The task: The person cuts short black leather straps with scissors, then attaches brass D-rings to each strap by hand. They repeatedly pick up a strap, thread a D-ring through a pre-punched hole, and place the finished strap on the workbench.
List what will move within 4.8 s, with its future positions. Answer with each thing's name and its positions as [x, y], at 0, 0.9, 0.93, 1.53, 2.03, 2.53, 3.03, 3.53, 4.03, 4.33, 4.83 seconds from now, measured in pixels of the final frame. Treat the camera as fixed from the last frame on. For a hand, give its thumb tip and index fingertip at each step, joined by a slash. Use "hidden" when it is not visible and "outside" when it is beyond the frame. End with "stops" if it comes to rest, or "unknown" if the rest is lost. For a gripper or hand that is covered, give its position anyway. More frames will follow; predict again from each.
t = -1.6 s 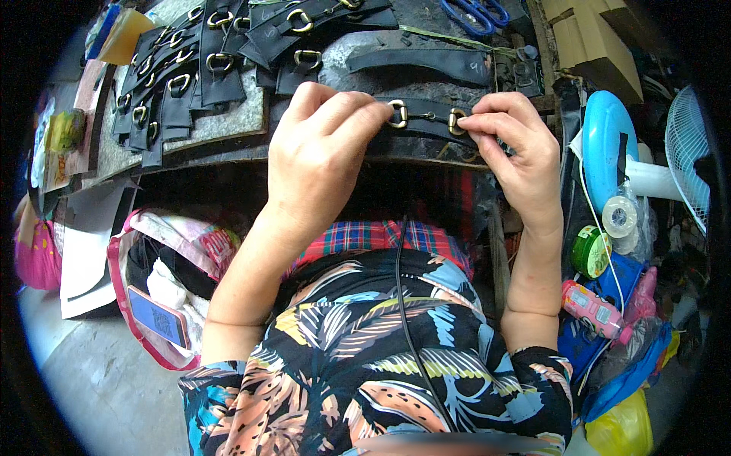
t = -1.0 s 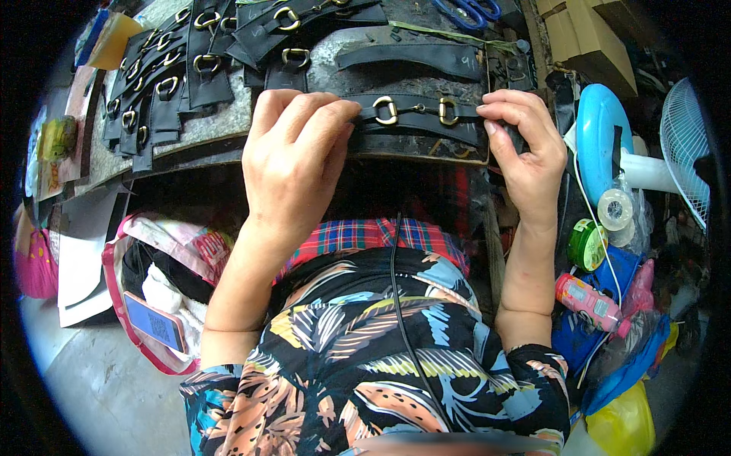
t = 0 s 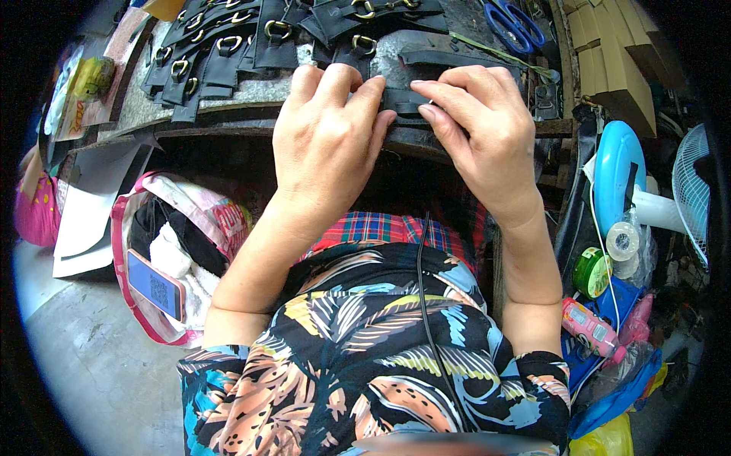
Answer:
black leather strap with brass D-rings: [405, 105] [466, 121] [465, 121] [466, 119] [467, 118] [471, 118] [471, 118] [471, 118] [476, 119] [468, 112] [466, 117]
plain black leather strip: [445, 59] [445, 59] [445, 59] [445, 59] [445, 59] [468, 69] [446, 70] [459, 70] stops
left hand: [376, 112]/[378, 82] [394, 116]/[394, 89] [394, 116]/[395, 89] [397, 109]/[399, 81] [394, 110]/[396, 84] [393, 73]/[413, 58] [384, 89]/[396, 73] [409, 93]/[403, 68] [399, 106]/[401, 92] [387, 106]/[393, 93] [384, 104]/[391, 88]
right hand: [435, 107]/[429, 89] [508, 139]/[514, 124] [507, 139]/[514, 124] [510, 135]/[515, 124] [512, 137]/[516, 125] [520, 99]/[517, 85] [494, 107]/[493, 91] [532, 107]/[527, 95] [490, 138]/[506, 116] [492, 137]/[506, 120] [497, 136]/[507, 126]

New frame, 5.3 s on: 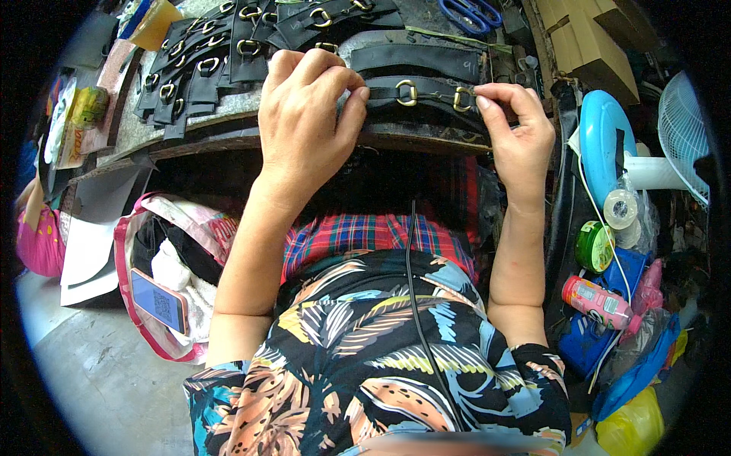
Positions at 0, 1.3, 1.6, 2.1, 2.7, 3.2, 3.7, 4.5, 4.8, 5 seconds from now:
black leather strap with brass D-rings: [435, 96] [374, 98] [373, 104] [377, 101] [381, 110] [385, 102] [386, 97] [401, 98] [395, 102] [417, 107]
left hand: [360, 92]/[356, 85] [337, 103]/[339, 87] [358, 112]/[344, 93] [360, 104]/[342, 91] [372, 114]/[364, 77] [387, 99]/[385, 101] [391, 102]/[389, 99] [364, 94]/[385, 83] [373, 110]/[376, 105] [358, 105]/[352, 95]
right hand: [478, 101]/[478, 92] [419, 101]/[417, 91] [385, 109]/[391, 97] [393, 103]/[403, 94] [393, 108]/[399, 99] [398, 112]/[405, 101] [397, 107]/[405, 95] [399, 100]/[410, 91] [381, 113]/[396, 91] [393, 116]/[417, 81]

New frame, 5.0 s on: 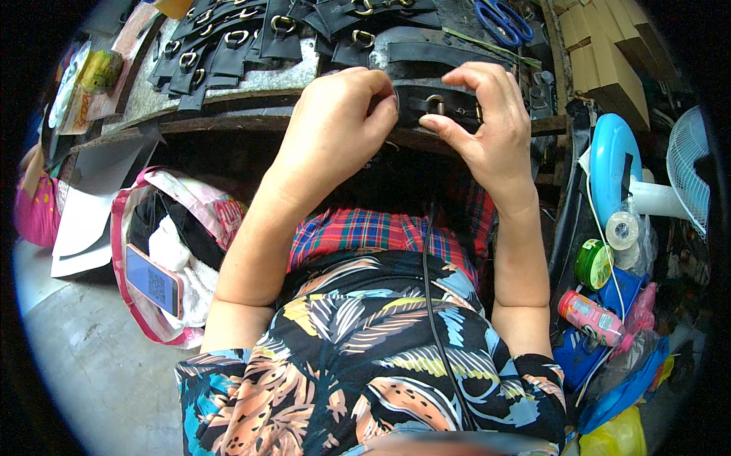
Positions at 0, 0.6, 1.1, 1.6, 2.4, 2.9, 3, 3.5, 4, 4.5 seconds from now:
black leather strap with brass D-rings: [450, 108] [441, 107] [441, 110] [444, 110] [443, 105] [449, 111] [447, 113] [478, 120] [496, 110] [489, 123]
left hand: [388, 98]/[382, 87] [386, 107]/[391, 100] [403, 119]/[397, 93] [388, 106]/[375, 88] [386, 114]/[396, 103] [412, 125]/[435, 107] [411, 124]/[432, 108] [454, 109]/[464, 91] [490, 110]/[482, 89] [477, 70]/[477, 82]
right hand: [422, 114]/[450, 83] [432, 113]/[429, 91] [430, 114]/[429, 89] [422, 118]/[431, 94] [503, 99]/[508, 85] [495, 126]/[503, 118] [495, 130]/[506, 123] [493, 130]/[506, 121] [499, 89]/[509, 80] [495, 79]/[496, 67]

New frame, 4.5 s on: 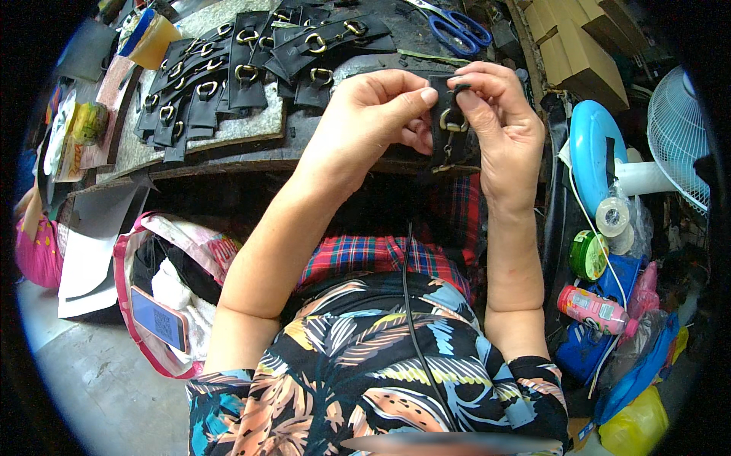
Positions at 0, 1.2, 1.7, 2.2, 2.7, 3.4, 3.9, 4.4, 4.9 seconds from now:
black leather strap with brass D-rings: [450, 139] [449, 157] [445, 153] [444, 155] [452, 150] [406, 157] [409, 126] [427, 129] [430, 129]
left hand: [430, 90]/[434, 100] [413, 114]/[410, 104] [419, 124]/[415, 103] [416, 109]/[431, 84] [448, 139]/[437, 91] [422, 131]/[431, 114] [382, 130]/[399, 105] [411, 153]/[424, 135] [409, 152]/[424, 135]
right hand: [450, 94]/[449, 83] [420, 113]/[420, 107] [422, 106]/[425, 105] [432, 102]/[426, 104] [457, 82]/[452, 88] [484, 114]/[465, 104] [454, 124]/[451, 105] [443, 129]/[459, 133] [446, 128]/[460, 122]

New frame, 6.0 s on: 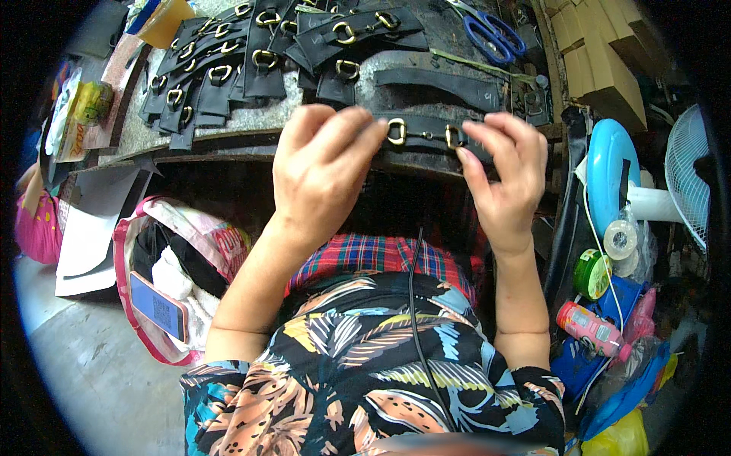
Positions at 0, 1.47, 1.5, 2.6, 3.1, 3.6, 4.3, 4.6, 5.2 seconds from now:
black leather strap with brass D-rings: [426, 135] [426, 138] [426, 138] [426, 138] [426, 138] [425, 135] [397, 129] [396, 127] [426, 136]
left hand: [367, 149]/[382, 123] [384, 130]/[382, 89] [384, 130]/[384, 88] [337, 60]/[312, 19] [366, 112]/[376, 95] [403, 146]/[409, 131] [392, 143]/[392, 130] [384, 150]/[409, 133] [365, 111]/[388, 77]
right hand: [466, 150]/[470, 129] [510, 122]/[504, 95] [515, 119]/[507, 93] [482, 62]/[476, 48] [499, 123]/[496, 113] [441, 138]/[447, 130] [441, 142]/[433, 129] [442, 141]/[433, 130] [471, 112]/[471, 93]

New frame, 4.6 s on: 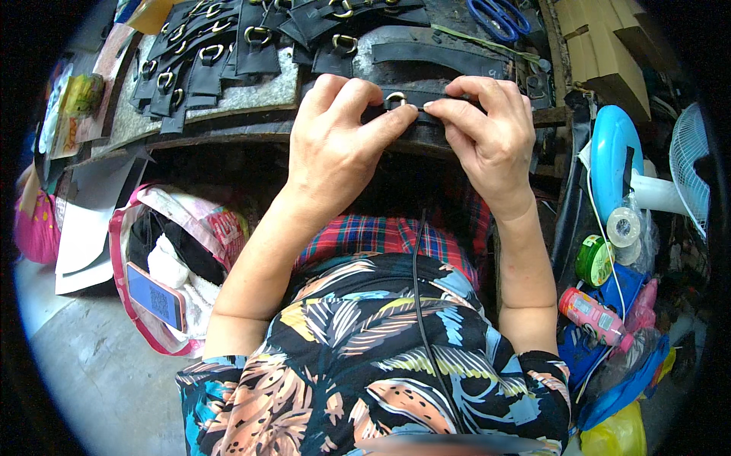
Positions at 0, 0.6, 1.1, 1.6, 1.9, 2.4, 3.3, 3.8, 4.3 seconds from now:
black leather strap with brass D-rings: [397, 104] [429, 112] stops
black leather strap with brass D-rings: [364, 5] [364, 5] [370, 1] [449, 14] [450, 72] [443, 76] [441, 69] stops
left hand: [384, 128]/[411, 109] [365, 86]/[389, 49] [334, 20]/outside outside [408, 51]/[402, 38] [427, 77]/[423, 64] [378, 75]/[385, 63] [387, 91]/[413, 64] [402, 76]/[404, 69]
right hand: [445, 119]/[436, 107] [476, 88]/[476, 69] [479, 48]/[477, 37] [488, 32]/[479, 10] [471, 57]/[473, 43] [479, 65]/[475, 47] [466, 79]/[473, 63] [478, 88]/[484, 72] [478, 88]/[490, 81]

